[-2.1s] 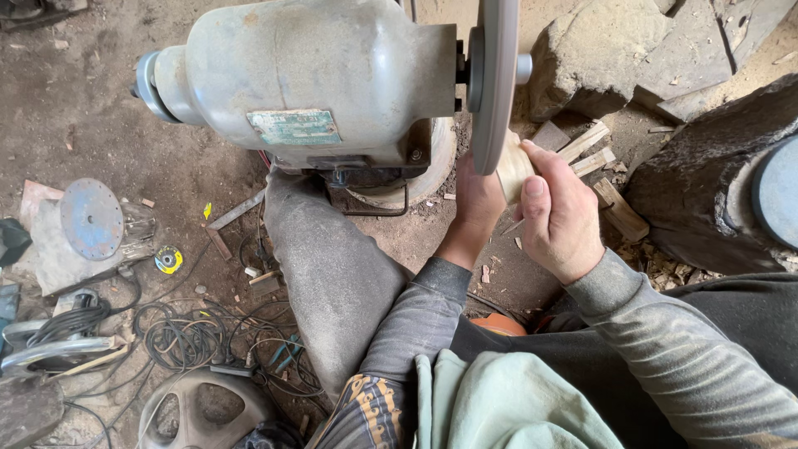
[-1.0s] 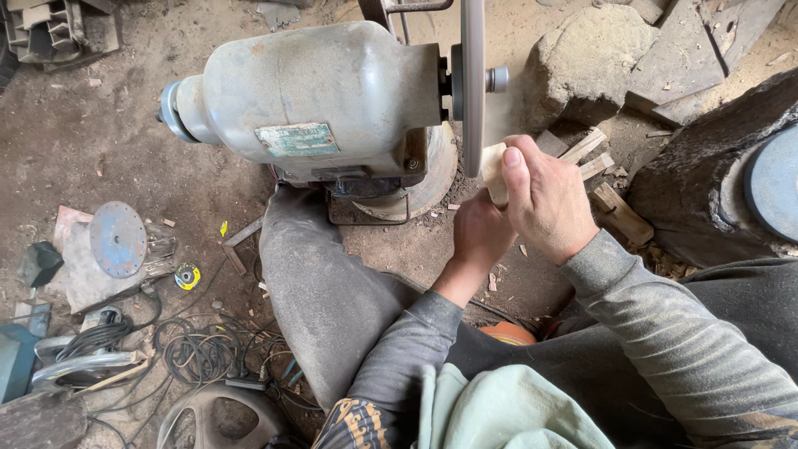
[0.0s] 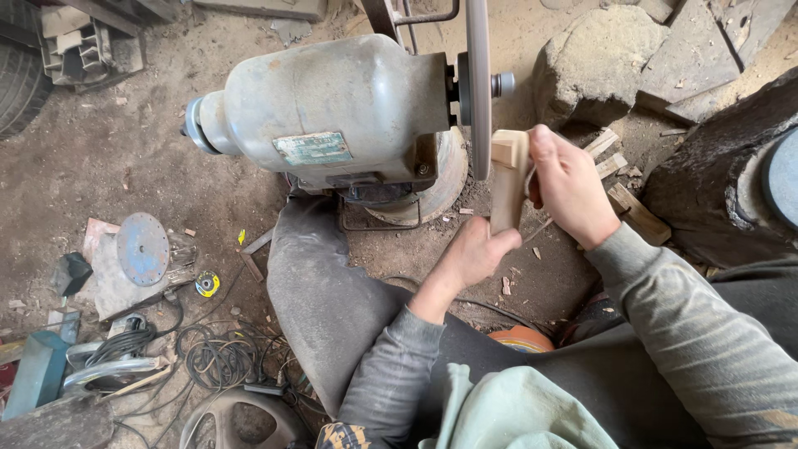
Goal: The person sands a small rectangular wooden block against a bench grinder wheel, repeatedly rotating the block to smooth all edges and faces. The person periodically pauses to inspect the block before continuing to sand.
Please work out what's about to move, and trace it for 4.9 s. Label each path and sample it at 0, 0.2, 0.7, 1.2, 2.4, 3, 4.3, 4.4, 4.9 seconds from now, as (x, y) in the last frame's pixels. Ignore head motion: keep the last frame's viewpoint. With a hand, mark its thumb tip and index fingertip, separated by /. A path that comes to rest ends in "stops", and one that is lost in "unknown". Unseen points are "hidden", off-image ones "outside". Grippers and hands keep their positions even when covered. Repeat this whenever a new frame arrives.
small shaped wooden block: (507, 182) (529, 191) (509, 183) (504, 168) (507, 181) (506, 178) (502, 151) (503, 149) (504, 136)
left hand: (515, 237)/(508, 254) (531, 244)/(525, 244) (508, 172)/(499, 176) (522, 181)/(524, 167) (530, 248)/(530, 231) (527, 240)/(527, 232) (528, 195)/(520, 216) (528, 190)/(518, 213) (529, 168)/(518, 194)
right hand: (539, 132)/(518, 160) (546, 172)/(533, 156) (531, 188)/(523, 160) (511, 177)/(514, 135) (506, 143)/(512, 136) (508, 117)/(509, 138) (514, 87)/(508, 124) (514, 83)/(507, 120) (514, 68)/(505, 107)

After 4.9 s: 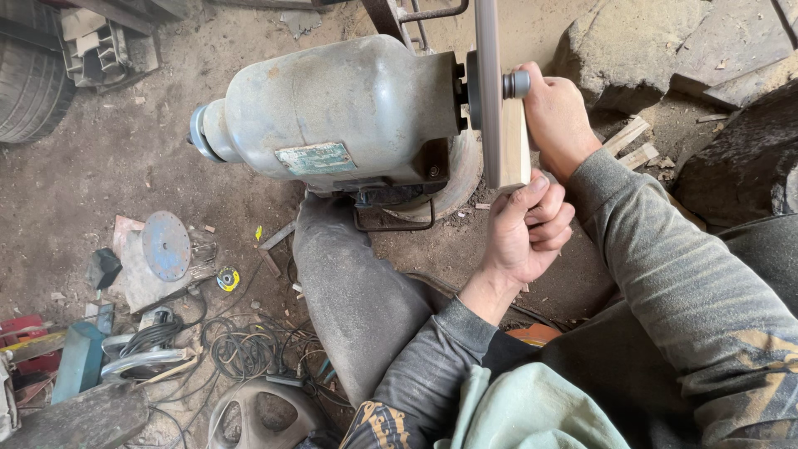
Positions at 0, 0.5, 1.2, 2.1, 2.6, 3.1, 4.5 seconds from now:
small shaped wooden block: (514, 142) (514, 154) (542, 211) (524, 209) (516, 203) (514, 180) (512, 147)
left hand: (539, 181)/(528, 207) (527, 200)/(520, 231) (554, 268)/(556, 227) (553, 272)/(542, 264) (542, 268)/(534, 267) (529, 244)/(538, 250) (525, 198)/(527, 208)
right hand: (525, 67)/(516, 108) (525, 78)/(526, 112) (571, 176)/(538, 163) (520, 156)/(534, 168) (515, 131)/(526, 155) (521, 110)/(512, 116) (526, 78)/(511, 86)

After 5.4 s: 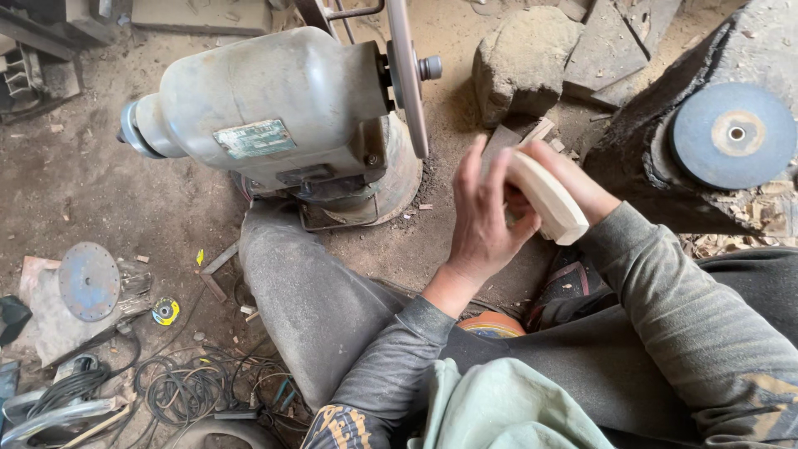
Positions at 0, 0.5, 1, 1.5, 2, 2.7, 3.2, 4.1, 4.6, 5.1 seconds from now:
small shaped wooden block: (546, 196) (523, 170) (500, 151) (468, 140) (462, 130) (451, 127) (455, 147) (450, 134) (455, 155) (450, 122)
left hand: (537, 214)/(498, 164) (529, 199)/(509, 171) (498, 198)/(480, 186) (466, 183)/(464, 198) (460, 174)/(466, 193) (444, 169)/(455, 187) (456, 189)/(445, 191) (458, 170)/(463, 187) (455, 193)/(463, 212) (458, 163)/(469, 181)
right hand: (528, 147)/(506, 171) (558, 154)/(544, 127) (516, 132)/(523, 85) (483, 119)/(486, 83) (470, 101)/(474, 70) (453, 98)/(461, 68) (471, 125)/(473, 90) (449, 101)/(451, 77) (460, 126)/(461, 99) (463, 80)/(457, 59)

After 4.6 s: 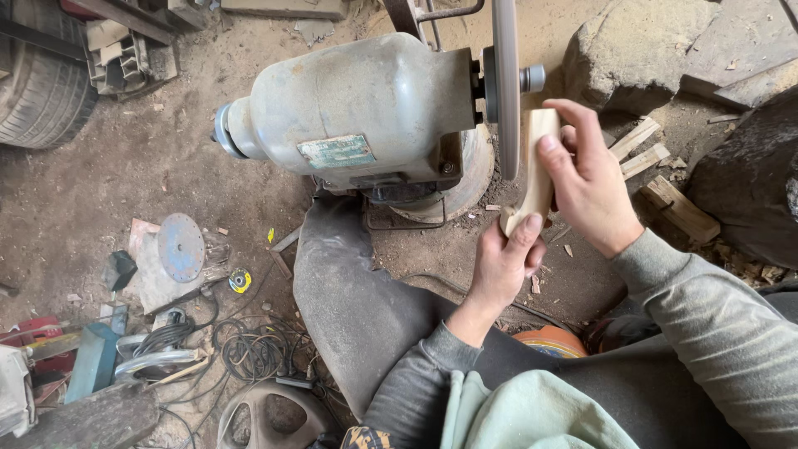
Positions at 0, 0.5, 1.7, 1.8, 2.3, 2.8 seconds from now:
small shaped wooden block: (536, 172) (536, 135) (526, 154) (525, 166) (551, 142) (542, 133)
left hand: (532, 219)/(536, 235) (539, 184)/(548, 199) (517, 198)/(535, 214) (521, 214)/(537, 228) (556, 196)/(553, 212) (549, 184)/(546, 201)
right hand: (547, 141)/(552, 107) (561, 89)/(556, 62) (538, 103)/(548, 79) (540, 125)/(544, 99) (580, 101)/(574, 75) (570, 88)/(568, 61)

